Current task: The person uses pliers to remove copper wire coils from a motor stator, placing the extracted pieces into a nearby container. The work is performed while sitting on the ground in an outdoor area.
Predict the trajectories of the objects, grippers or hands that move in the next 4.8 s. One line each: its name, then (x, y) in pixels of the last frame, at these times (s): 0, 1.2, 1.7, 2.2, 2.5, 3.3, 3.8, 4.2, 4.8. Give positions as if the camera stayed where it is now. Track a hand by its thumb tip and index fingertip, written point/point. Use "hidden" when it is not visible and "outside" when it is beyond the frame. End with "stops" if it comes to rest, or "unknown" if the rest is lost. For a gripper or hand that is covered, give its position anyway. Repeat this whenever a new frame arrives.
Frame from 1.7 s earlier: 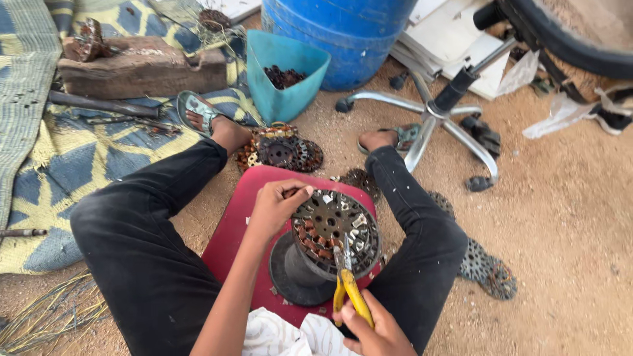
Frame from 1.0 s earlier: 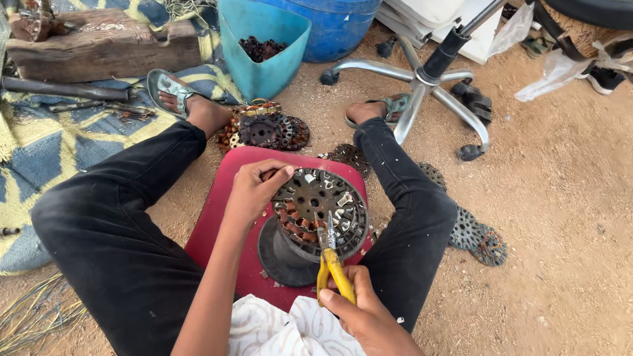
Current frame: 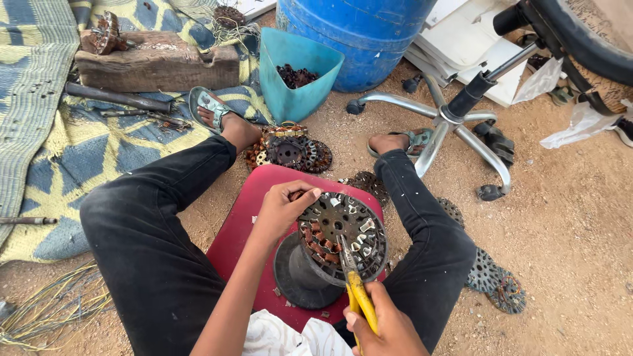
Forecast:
yellow-handled pliers: (354, 280) (359, 294) (351, 286) (356, 281) (359, 278) (370, 274) (375, 279) (369, 281) (362, 281)
right hand: (348, 314)/(355, 290) (373, 290)/(350, 288) (341, 318)/(362, 291) (344, 308)/(378, 276) (352, 295)/(380, 276) (369, 284)/(376, 276) (388, 271)/(372, 296) (393, 271)/(362, 285) (360, 307)/(378, 285)

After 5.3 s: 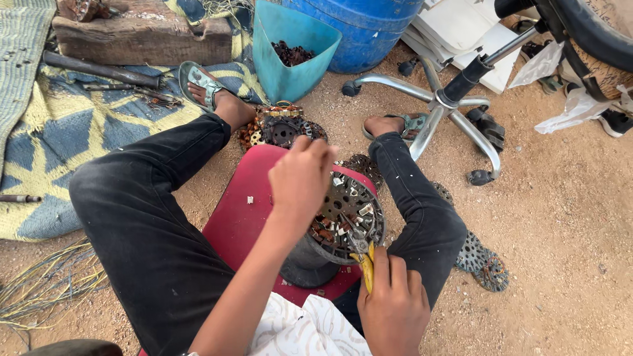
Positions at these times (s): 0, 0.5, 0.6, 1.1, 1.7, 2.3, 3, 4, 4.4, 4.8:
yellow-handled pliers: (365, 257) (374, 262) (383, 262) (399, 258) (387, 261) (384, 256) (396, 201) (411, 230) (424, 207) (420, 210)
round motor stator with copper coils: (342, 211) (342, 211) (342, 211) (342, 211) (342, 211) (342, 211) (351, 202) (374, 215) (388, 210) (388, 217)
black plastic spool: (311, 256) (311, 256) (311, 256) (311, 256) (311, 256) (311, 256) (321, 251) (327, 253) (335, 254) (338, 256)
bunch of copper wire coils: (313, 172) (330, 173) (343, 189) (359, 213) (349, 211) (286, 171) (282, 180) (320, 194) (329, 199) (328, 204)
left hand: (335, 157)/(325, 160) (362, 171)/(350, 170) (374, 194)/(366, 186) (390, 236)/(388, 196) (364, 196)/(359, 200) (307, 170)/(305, 174) (308, 182)/(300, 185) (338, 192)/(319, 201) (348, 196)/(327, 208) (349, 198)/(328, 214)
right hand: (368, 275)/(380, 250) (363, 271)/(361, 271) (370, 272)/(370, 267) (385, 262)/(411, 271) (378, 276)/(380, 266) (378, 268)/(372, 263) (373, 221)/(382, 228) (394, 244)/(398, 244) (411, 221)/(414, 222) (411, 222)/(412, 222)

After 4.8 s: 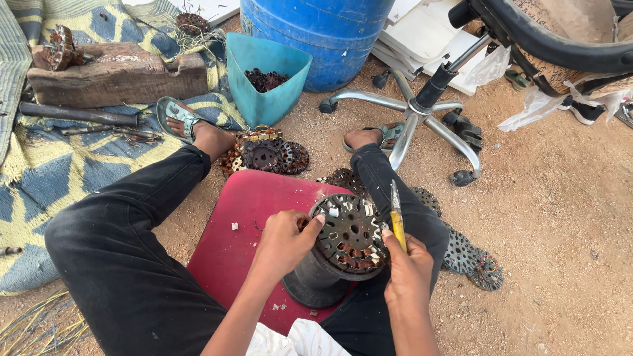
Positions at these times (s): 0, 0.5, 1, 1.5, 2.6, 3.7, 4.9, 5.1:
yellow-handled pliers: (397, 219) (391, 219) (414, 292) (410, 303) (390, 290) (399, 272) (388, 300) (393, 299)
round motor stator with copper coils: (353, 231) (353, 233) (345, 233) (360, 238) (348, 241) (353, 244) (342, 243) (343, 238)
bunch of copper wire coils: (303, 223) (307, 229) (295, 228) (349, 195) (356, 202) (366, 208) (334, 202) (329, 200)
left hand: (322, 215)/(305, 234) (320, 225)/(303, 243) (312, 225)/(295, 238) (369, 195)/(357, 198) (379, 209)/(370, 218) (393, 212)/(385, 212) (362, 199)/(343, 201) (357, 199)/(337, 196)
right hand: (389, 232)/(391, 232) (388, 230)/(390, 232) (435, 309)/(432, 321) (418, 308)/(422, 331) (395, 293)/(398, 309) (405, 276)/(394, 276) (390, 318)/(399, 309) (392, 318)/(404, 307)

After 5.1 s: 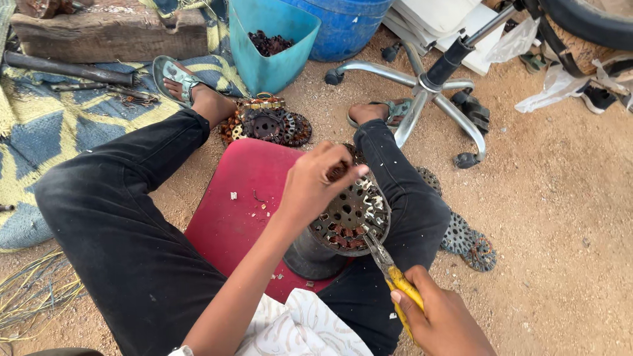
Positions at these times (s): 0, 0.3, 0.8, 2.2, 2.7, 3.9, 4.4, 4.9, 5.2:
yellow-handled pliers: (394, 275) (389, 266) (384, 265) (384, 258) (381, 249) (384, 270) (382, 260) (386, 247) (389, 254)
bunch of copper wire coils: (336, 172) (342, 176) (353, 183) (352, 179) (351, 177) (370, 182) (365, 184) (359, 182) (363, 187)
left hand: (365, 172)/(345, 168) (371, 183)/(353, 176) (377, 195)/(358, 184) (375, 190)/(361, 181) (374, 187)/(360, 179) (387, 195)/(379, 183) (383, 194)/(373, 181) (372, 190)/(359, 178) (376, 194)/(367, 182)
right hand: (391, 293)/(403, 283) (386, 283)/(401, 273) (383, 276)/(397, 266) (386, 266)/(399, 270) (380, 257)/(390, 255) (391, 265)/(370, 284) (377, 295)/(403, 252) (383, 259)/(402, 247) (383, 263)/(403, 262)

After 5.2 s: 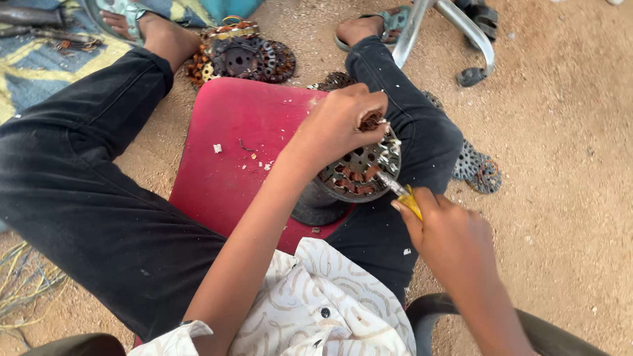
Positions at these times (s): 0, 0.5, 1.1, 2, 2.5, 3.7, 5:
yellow-handled pliers: (404, 196) (401, 196) (406, 203) (410, 169) (412, 170) (375, 196) (408, 169)
round motor stator with copper coils: (358, 162) (357, 162) (357, 161) (357, 161) (358, 155) (357, 144) (357, 144)
bunch of copper wire coils: (370, 122) (368, 118) (365, 123) (364, 120) (345, 98) (237, 73) hidden
left hand: (385, 128)/(374, 115) (383, 130)/(372, 114) (378, 134)/(370, 115) (384, 133)/(372, 117) (382, 103)/(362, 96) (225, 47)/(227, 59) (350, 80)/(341, 84)
right hand: (399, 207)/(420, 202) (389, 209)/(413, 219) (399, 190)/(408, 223) (418, 188)/(413, 154) (422, 173)/(406, 178) (386, 203)/(368, 195) (418, 182)/(414, 179)

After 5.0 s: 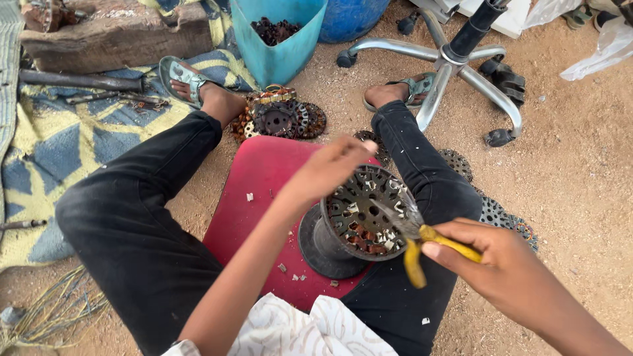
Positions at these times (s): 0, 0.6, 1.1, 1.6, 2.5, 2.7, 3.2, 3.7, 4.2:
yellow-handled pliers: (419, 236) (426, 297) (427, 294) (429, 272) (411, 242) (403, 249) (412, 245) (431, 251) (406, 258)
round motor stator with copper coils: (368, 211) (368, 215) (365, 215) (349, 215) (360, 226) (361, 224) (337, 200) (337, 200) (351, 227)
left hand: (368, 150)/(361, 151) (370, 178)/(354, 160) (355, 176)/(333, 163) (319, 183)/(304, 166) (363, 193)/(364, 181) (364, 194)/(364, 180) (411, 271)/(423, 231) (371, 182)/(370, 173) (380, 202)/(381, 186)
right hand: (428, 251)/(427, 246) (436, 315)/(433, 307) (436, 313)/(436, 302) (435, 288)/(435, 273) (411, 265)/(418, 249) (392, 265)/(395, 248) (406, 263)/(415, 242) (438, 266)/(436, 247) (402, 268)/(412, 251)

